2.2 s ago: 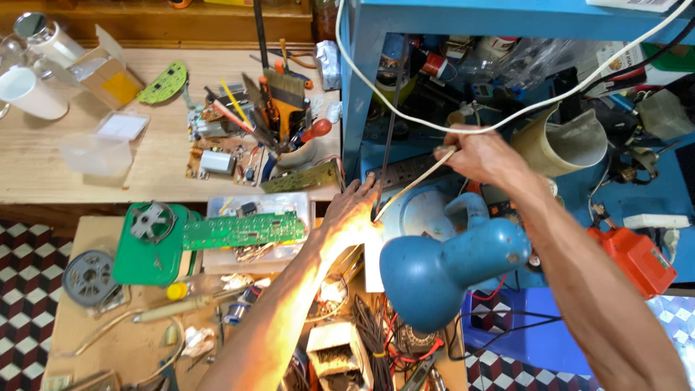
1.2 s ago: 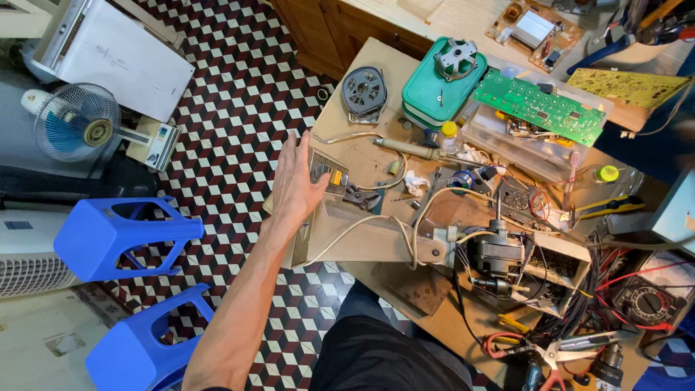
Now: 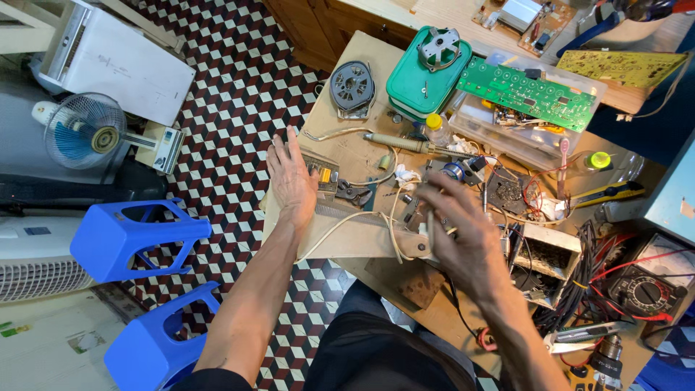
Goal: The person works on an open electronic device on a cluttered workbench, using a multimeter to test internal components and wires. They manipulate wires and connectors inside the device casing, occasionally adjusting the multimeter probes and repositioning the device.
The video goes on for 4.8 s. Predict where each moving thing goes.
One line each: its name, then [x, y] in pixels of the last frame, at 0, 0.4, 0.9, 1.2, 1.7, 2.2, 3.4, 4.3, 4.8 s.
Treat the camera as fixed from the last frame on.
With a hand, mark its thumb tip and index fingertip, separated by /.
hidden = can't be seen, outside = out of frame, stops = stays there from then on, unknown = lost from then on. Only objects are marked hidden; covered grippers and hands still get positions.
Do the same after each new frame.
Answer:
beige power cord with plug: [434, 223] [572, 93] [474, 210] [591, 230] [650, 237] [592, 245] [581, 293] [583, 299] outside
left hand: [317, 172]/[288, 126] [325, 180]/[292, 132] [466, 233]/[481, 226] [590, 257]/[599, 233] [653, 264]/[646, 227] [600, 261]/[597, 233] [579, 284]/[574, 270] [581, 297]/[576, 282] outside
right hand: [429, 212]/[416, 190] [602, 144]/[572, 90] [469, 252]/[507, 220] [570, 336]/[645, 329] outside [648, 318]/[662, 307] outside outside outside

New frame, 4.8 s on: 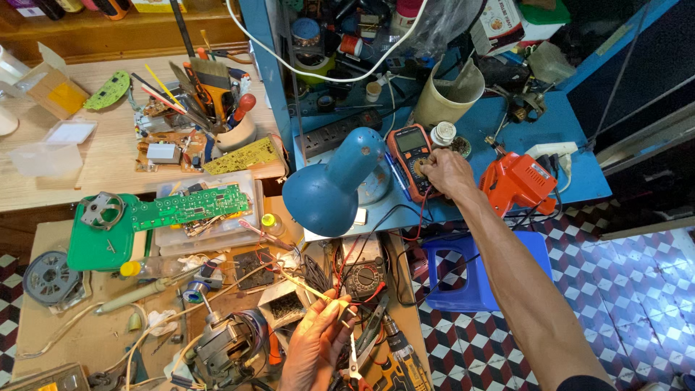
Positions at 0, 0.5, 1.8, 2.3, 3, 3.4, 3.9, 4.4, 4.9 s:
beige power cord with plug: [341, 307] [348, 309] [344, 312] [305, 338] [320, 315] [280, 305] [295, 351] [263, 359] [252, 334]
red and black multimeter probes: [339, 272] [339, 272] [339, 272] [347, 272] [351, 302] [314, 317] [324, 308] [315, 372] [381, 356]
left hand: [329, 307]/[331, 296] [337, 308]/[339, 297] [332, 312]/[335, 301] [298, 327]/[306, 325] [337, 320]/[345, 315] [294, 295]/[304, 297] [313, 356]/[325, 354] [259, 351]/[275, 355] [245, 329]/[279, 329]
right hand: [423, 169]/[431, 172] [429, 172]/[427, 165] [471, 193]/[460, 194] [346, 256]/[348, 248] [371, 282]/[363, 277] [332, 327]/[321, 334] [340, 316]/[321, 302] [385, 354]/[371, 340] [362, 366]/[361, 360]

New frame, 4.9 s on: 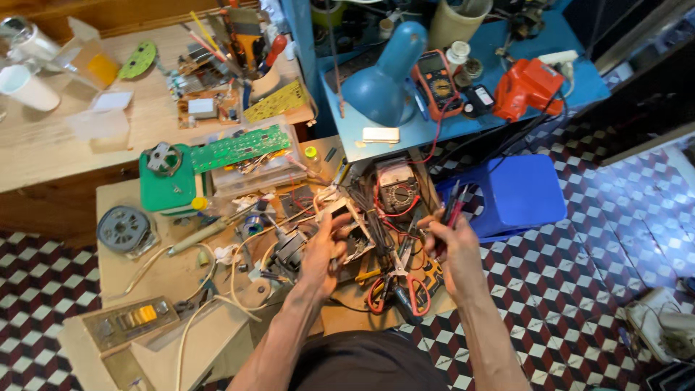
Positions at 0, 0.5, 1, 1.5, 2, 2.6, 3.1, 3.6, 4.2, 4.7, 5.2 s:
beige power cord with plug: [329, 223] [357, 212] [371, 204] [369, 206] [362, 209] [364, 208] [377, 206] stops
red and black multimeter probes: [452, 209] [393, 211] [413, 193] [387, 213] [380, 224] [379, 225] [404, 225] [409, 218] [413, 210] stops
left hand: [324, 216]/[350, 219] [347, 204]/[366, 208] [372, 205]/[374, 195] [365, 208]/[371, 202] [357, 205]/[362, 205] [359, 208]/[363, 208] [370, 206]/[376, 204] [372, 206]/[375, 204] [379, 204]/[381, 201] [377, 206]/[381, 206] [382, 198]/[387, 200]
right hand: [437, 219]/[433, 220] [370, 214]/[366, 215] [401, 201]/[394, 210] [388, 219]/[378, 227] [388, 220]/[382, 206] [383, 221]/[374, 209] [399, 212]/[387, 204] [408, 206]/[393, 201] [411, 200]/[398, 195] [410, 202]/[397, 199] [405, 204]/[394, 200]

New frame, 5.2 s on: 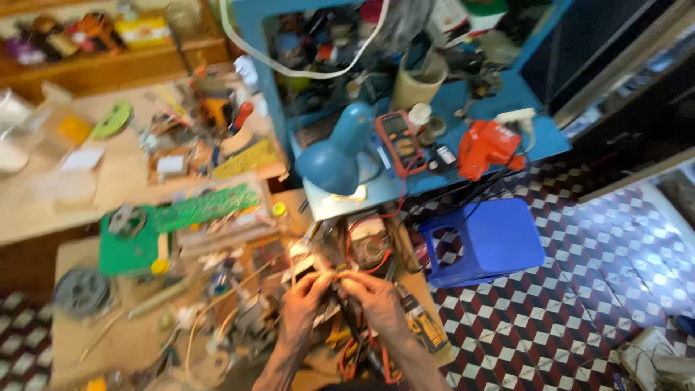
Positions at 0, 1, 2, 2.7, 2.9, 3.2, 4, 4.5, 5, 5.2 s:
beige table fan body with exposed motor: [206, 369] [206, 369] [206, 369] [206, 369] [206, 369] [206, 369] [232, 371] outside [275, 358] [281, 358]
beige power cord with plug: [331, 276] [375, 306] [323, 321] [324, 320] [327, 321] [316, 280] stops
red and black multimeter probes: [343, 299] [344, 342] [324, 355] stops
left hand: [331, 271]/[338, 272] [306, 360]/[294, 338] [246, 350]/[254, 346] [244, 350]/[251, 344] [245, 351]/[249, 344] outside outside outside outside outside
right hand: [351, 280]/[342, 274] [339, 304]/[335, 304] [297, 315]/[302, 310] [295, 315]/[295, 314] [301, 317]/[302, 310] [333, 340]/[311, 312] [208, 370]/[215, 358] outside/[191, 369] outside/[137, 356] outside/[100, 390]

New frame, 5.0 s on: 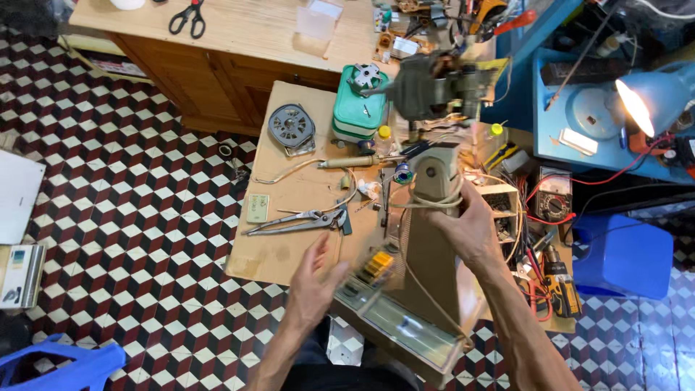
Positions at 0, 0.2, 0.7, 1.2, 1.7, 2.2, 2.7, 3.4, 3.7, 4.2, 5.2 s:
beige table fan body with exposed motor: [424, 255] [415, 265] [427, 251] [389, 223] [399, 191] [404, 207] [409, 217] [446, 196] [458, 189] [496, 183] [496, 183]
beige power cord with plug: [515, 223] [515, 223] [515, 223] [515, 223] [515, 223] [515, 223] [515, 223] [515, 223] [515, 223] [515, 223] [523, 170]
left hand: [345, 265]/[322, 235] [373, 227]/[349, 195] [315, 213]/[342, 215] [320, 201]/[341, 202] [325, 192]/[333, 195] [335, 194]/[336, 197] [350, 186]/[346, 191] [505, 224]/[457, 190] [507, 218]/[463, 183] [516, 192]/[486, 170] [476, 167]/[471, 166]
right hand: [428, 213]/[438, 184] [379, 227]/[389, 198] [342, 244]/[324, 206] [555, 235]/[547, 225] [486, 199]/[475, 199] [480, 247]/[466, 246] [476, 264]/[463, 272] [477, 255]/[463, 270] [490, 243]/[472, 260] [531, 177]/[522, 165] [511, 181]/[499, 173]

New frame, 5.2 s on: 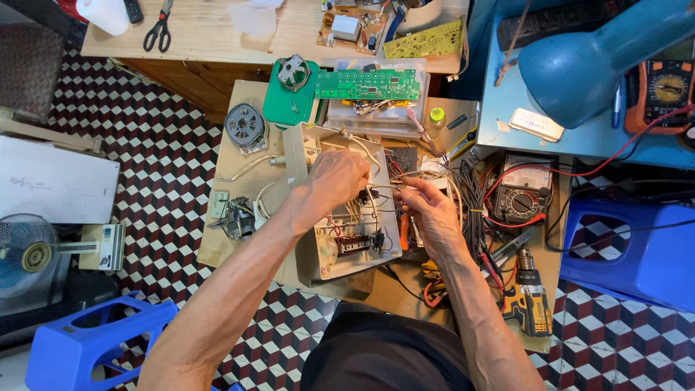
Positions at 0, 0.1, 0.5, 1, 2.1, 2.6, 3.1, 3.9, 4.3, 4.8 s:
beige power cord with plug: [418, 180] [417, 181] [416, 181] [415, 177] [415, 183] [409, 194] [405, 198] [408, 213] [446, 195] [446, 195]
red and black multimeter probes: [490, 266] [490, 266] [490, 266] [490, 266] [490, 266] [490, 266] [490, 266] [490, 266] [528, 263] outside
left hand: [365, 179]/[361, 178] [376, 181]/[374, 177] [376, 186]/[379, 181] [377, 183]/[377, 180] [391, 191]/[395, 185] [385, 193]/[388, 184] [386, 194]/[392, 190] [386, 195]/[391, 190] [399, 181]/[410, 165] [427, 255]/[437, 254]
right hand: [406, 193]/[404, 180] [403, 193]/[403, 180] [405, 188]/[405, 179] [405, 193]/[403, 183] [404, 196]/[402, 193] [407, 197]/[405, 198] [405, 199]/[403, 201] [423, 213]/[419, 211] [566, 252]/[547, 252] outside

